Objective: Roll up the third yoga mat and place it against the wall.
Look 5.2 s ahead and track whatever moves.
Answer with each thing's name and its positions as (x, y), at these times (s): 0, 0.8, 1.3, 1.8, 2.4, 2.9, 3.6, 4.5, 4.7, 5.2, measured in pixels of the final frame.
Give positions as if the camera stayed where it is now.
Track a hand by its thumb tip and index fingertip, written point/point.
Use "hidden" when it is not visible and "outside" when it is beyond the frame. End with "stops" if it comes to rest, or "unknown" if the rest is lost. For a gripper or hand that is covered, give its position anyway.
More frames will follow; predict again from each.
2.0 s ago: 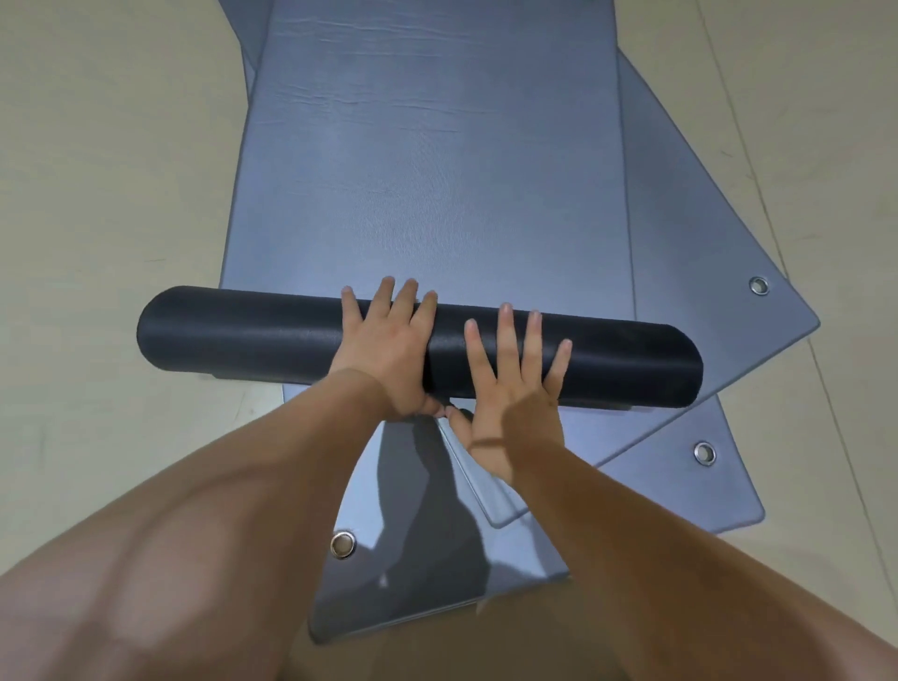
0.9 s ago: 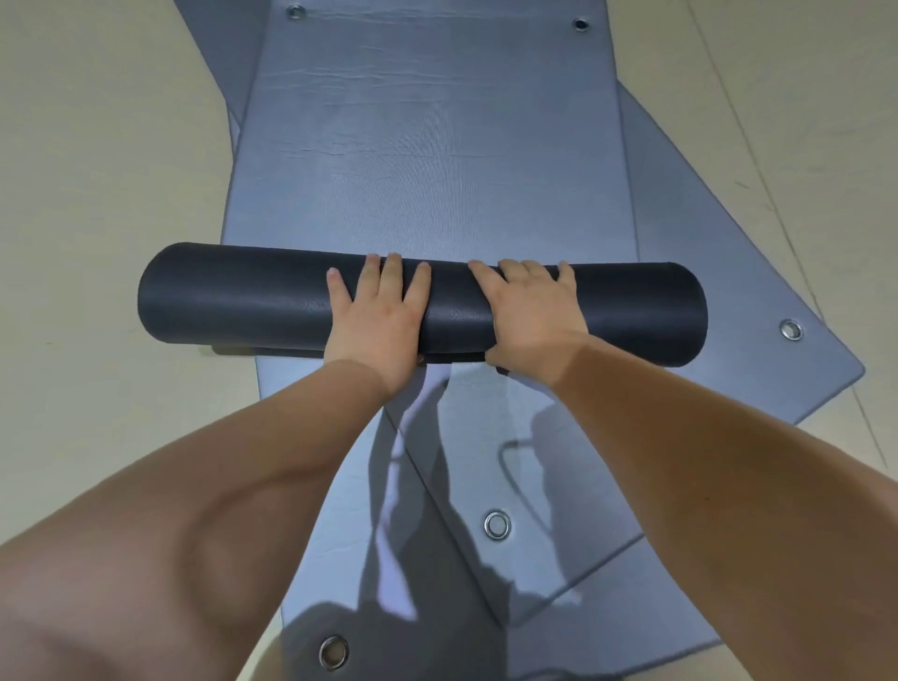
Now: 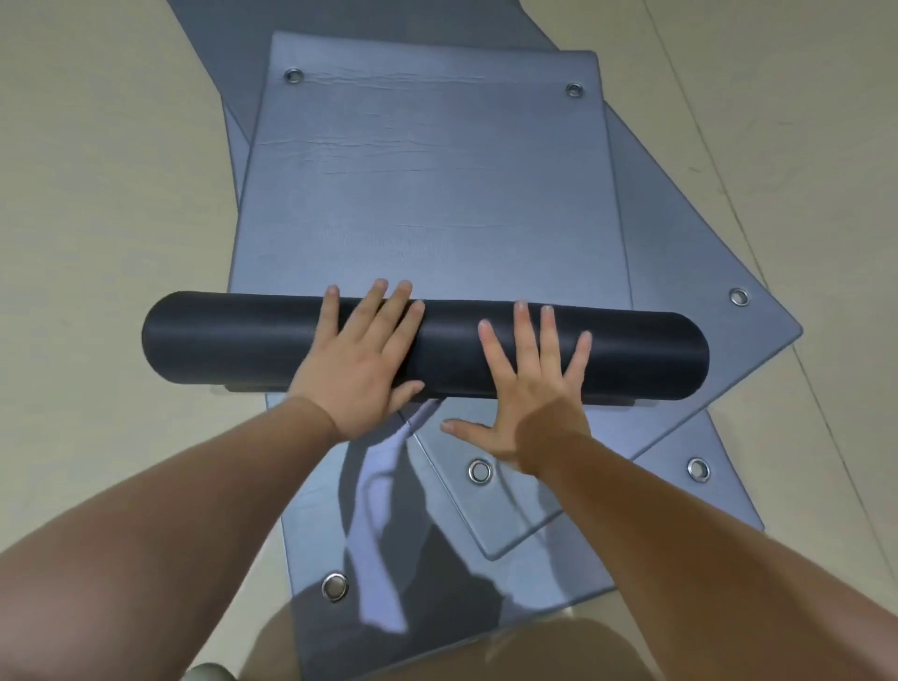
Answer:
grey and black yoga mat: (432, 274) (432, 202) (432, 186) (434, 287) (432, 319) (431, 274) (432, 245) (429, 336) (430, 317) (438, 272)
left hand: (423, 382)/(409, 300) (442, 327)/(422, 219) (396, 240)/(425, 169) (405, 345)/(435, 287) (402, 410)/(429, 294) (420, 387)/(423, 247) (384, 297)/(420, 229) (402, 384)/(433, 272) (415, 403)/(428, 283) (427, 339)/(440, 229)
right hand: (444, 416)/(490, 316) (451, 290)/(486, 182) (474, 260)/(459, 170) (477, 368)/(466, 287) (433, 424)/(474, 318) (440, 387)/(473, 292) (478, 319)/(471, 221) (448, 412)/(499, 300) (446, 362)/(497, 256) (472, 336)/(488, 205)

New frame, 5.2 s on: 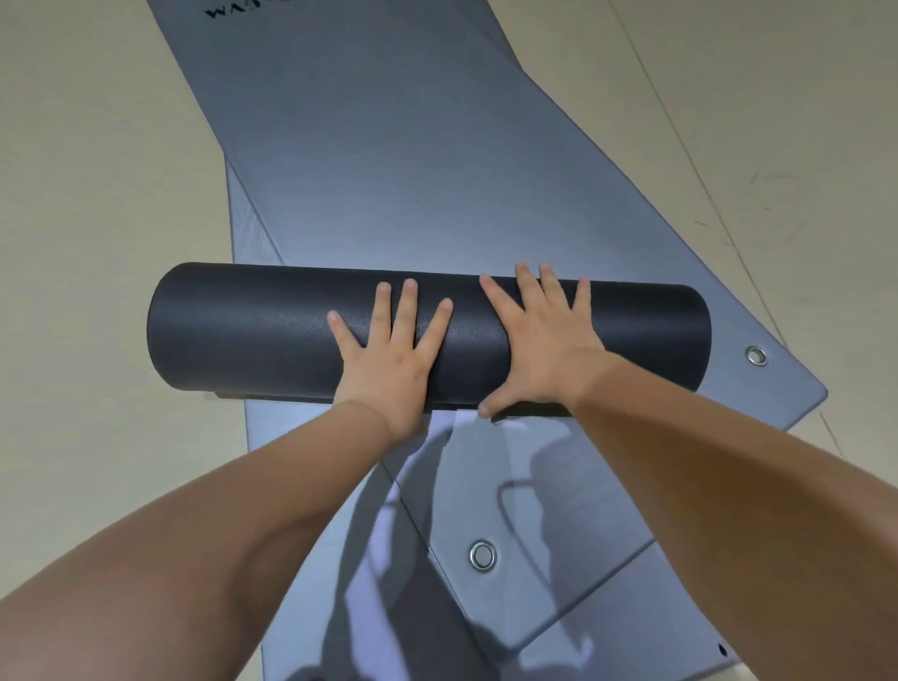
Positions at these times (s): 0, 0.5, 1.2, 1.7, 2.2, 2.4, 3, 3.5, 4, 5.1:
grey and black yoga mat: (438, 337) (438, 309) (413, 457) (393, 477) (413, 465) (402, 412) hidden hidden hidden hidden
left hand: (426, 407)/(440, 293) (420, 372)/(443, 262) (353, 477)/(438, 401) (390, 474)/(316, 418) (408, 456)/(393, 437) (396, 424)/(370, 390) unknown
right hand: (474, 407)/(490, 267) (472, 376)/(458, 253) (395, 569)/(449, 410) (389, 542)/(433, 391) (405, 517)/(438, 367) (389, 489)/(457, 312) unknown

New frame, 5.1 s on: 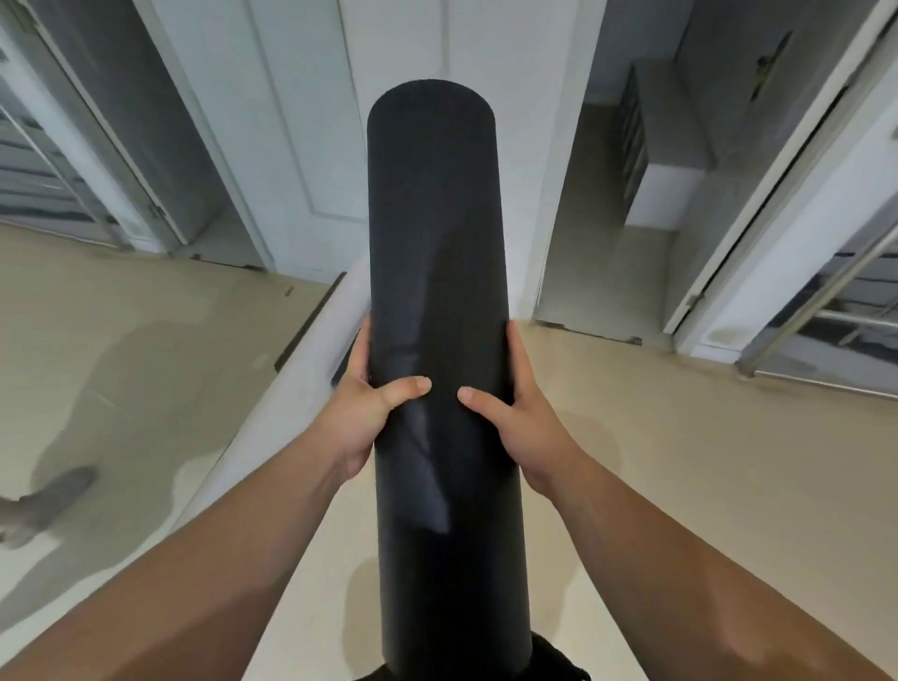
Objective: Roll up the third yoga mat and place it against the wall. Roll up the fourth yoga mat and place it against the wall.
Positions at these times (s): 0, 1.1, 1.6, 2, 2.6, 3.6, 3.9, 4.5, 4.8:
grey and black yoga mat: (443, 393) (441, 303) (448, 349) (443, 346) (435, 340) (434, 345) (434, 345) hidden hidden
left hand: (430, 386)/(390, 307) (435, 307)/(429, 289) (444, 348)/(439, 340) (435, 351)/(435, 337) (432, 360)/(428, 342) (467, 217)/(464, 206) (494, 207)/(500, 196) (625, 507)/(663, 479) outside
right hand: (461, 389)/(508, 322) (445, 308)/(465, 298) (449, 350)/(468, 343) (440, 354)/(461, 347) (429, 347)/(450, 335) (515, 218)/(539, 230) (538, 225)/(575, 243) outside outside

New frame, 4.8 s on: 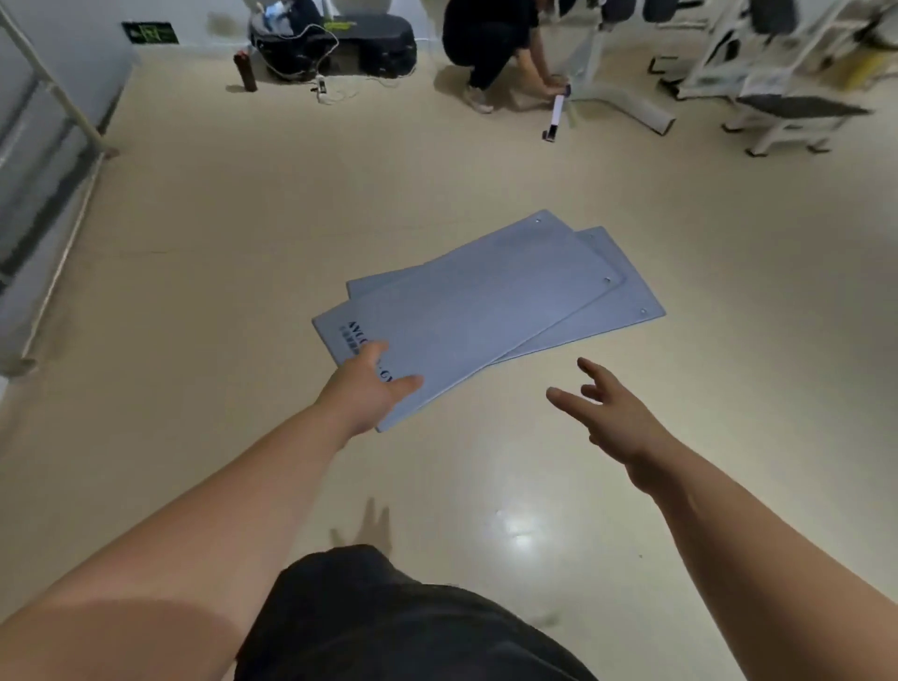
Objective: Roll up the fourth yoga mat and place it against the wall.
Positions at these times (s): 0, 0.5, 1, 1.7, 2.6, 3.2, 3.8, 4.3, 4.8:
grey and black yoga mat with lettering: (470, 309) (470, 309) (470, 309) (470, 309) (470, 309) (470, 309) (494, 304) (496, 309) (498, 329)
left hand: (420, 372)/(387, 340) (610, 261)/(580, 249) (701, 199)/(664, 195) (676, 155)/(643, 166) (650, 216)/(637, 235) (604, 281)/(600, 291) (605, 280)/(599, 292) (613, 297)/(608, 299) (630, 328)/(624, 337)
right hand: (548, 388)/(577, 356) (709, 273)/(720, 271) (788, 205)/(787, 207) (719, 128)/(700, 128) (650, 203)/(627, 207) (608, 264)/(590, 265) (605, 263)/(595, 271) (617, 277)/(608, 283) (608, 271)/(594, 276)

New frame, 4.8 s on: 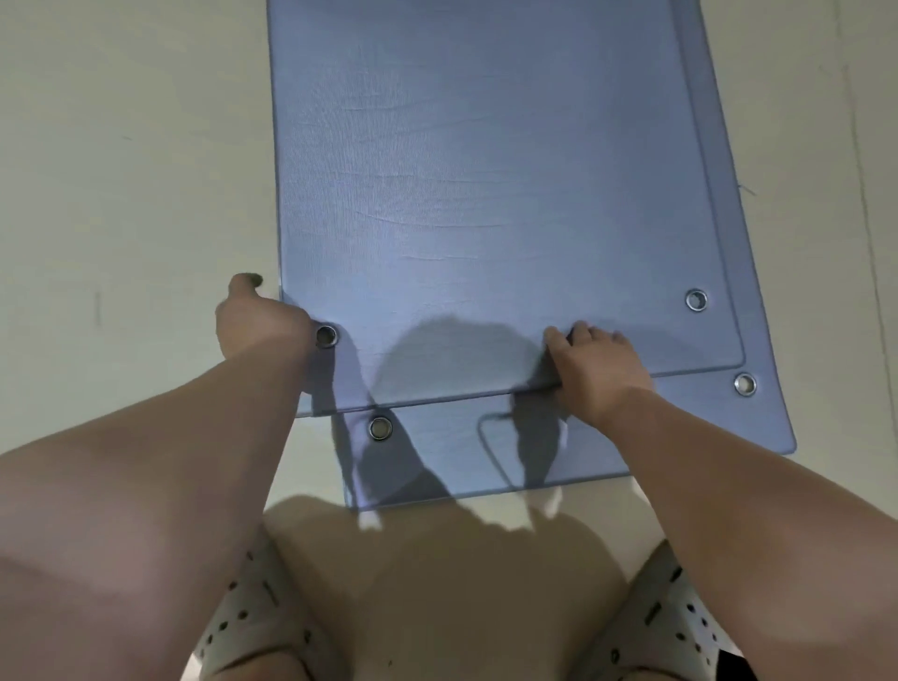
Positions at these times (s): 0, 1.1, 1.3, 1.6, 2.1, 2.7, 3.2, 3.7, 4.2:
grey and black yoga mat with lettering: (491, 161) (451, 146) (447, 157) (448, 171) (444, 177) (449, 196) (449, 186) (446, 188) (448, 196)
left hand: (283, 314)/(257, 281) (425, 361)/(415, 373) (416, 397)/(405, 408) (415, 346)/(412, 362) (419, 325)/(420, 325) (422, 396)/(415, 367) (424, 363)/(418, 360) (427, 317)/(413, 287) (438, 379)/(420, 333)
right hand: (572, 386)/(559, 332) (530, 361)/(537, 362) (525, 411)/(555, 404) (514, 374)/(522, 342) (529, 401)/(511, 378) (501, 402)/(510, 377) (500, 358)/(505, 368) (504, 403)/(505, 332) (512, 381)/(504, 327)

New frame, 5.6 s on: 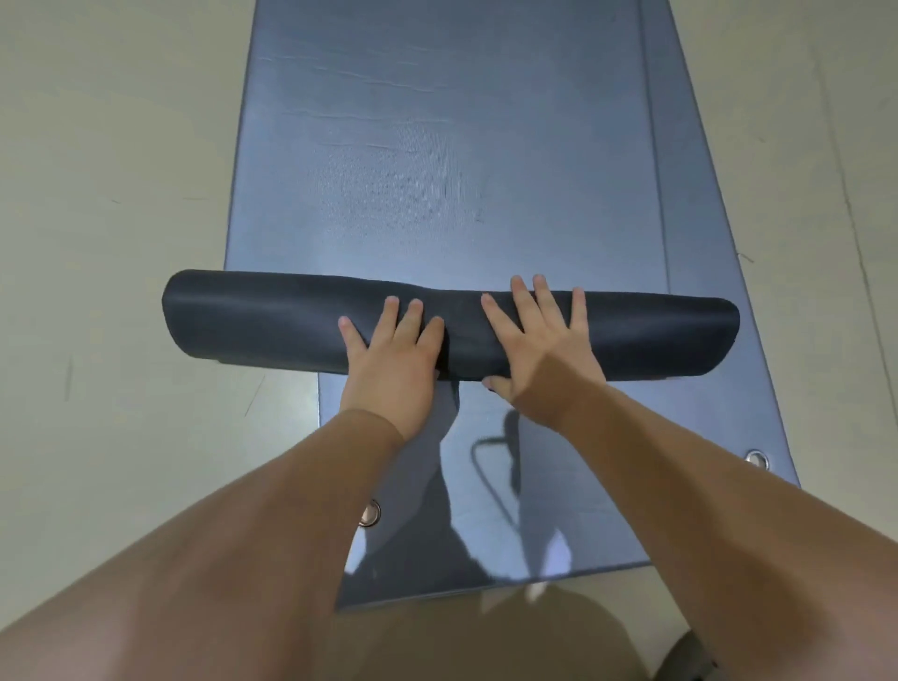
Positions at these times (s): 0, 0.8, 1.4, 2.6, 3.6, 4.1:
grey and black yoga mat with lettering: (449, 218) (449, 252) (457, 222) (466, 195) (479, 245) (481, 208)
left hand: (426, 358)/(431, 309) (453, 455)/(425, 363) (489, 381)/(438, 257) (473, 379)/(432, 273) (476, 414)/(457, 301) (494, 354)/(467, 208)
right hand: (483, 376)/(491, 287) (517, 404)/(459, 348) (477, 418)/(526, 311) (551, 329)/(517, 253) (487, 434)/(553, 294) (489, 380)/(549, 273)

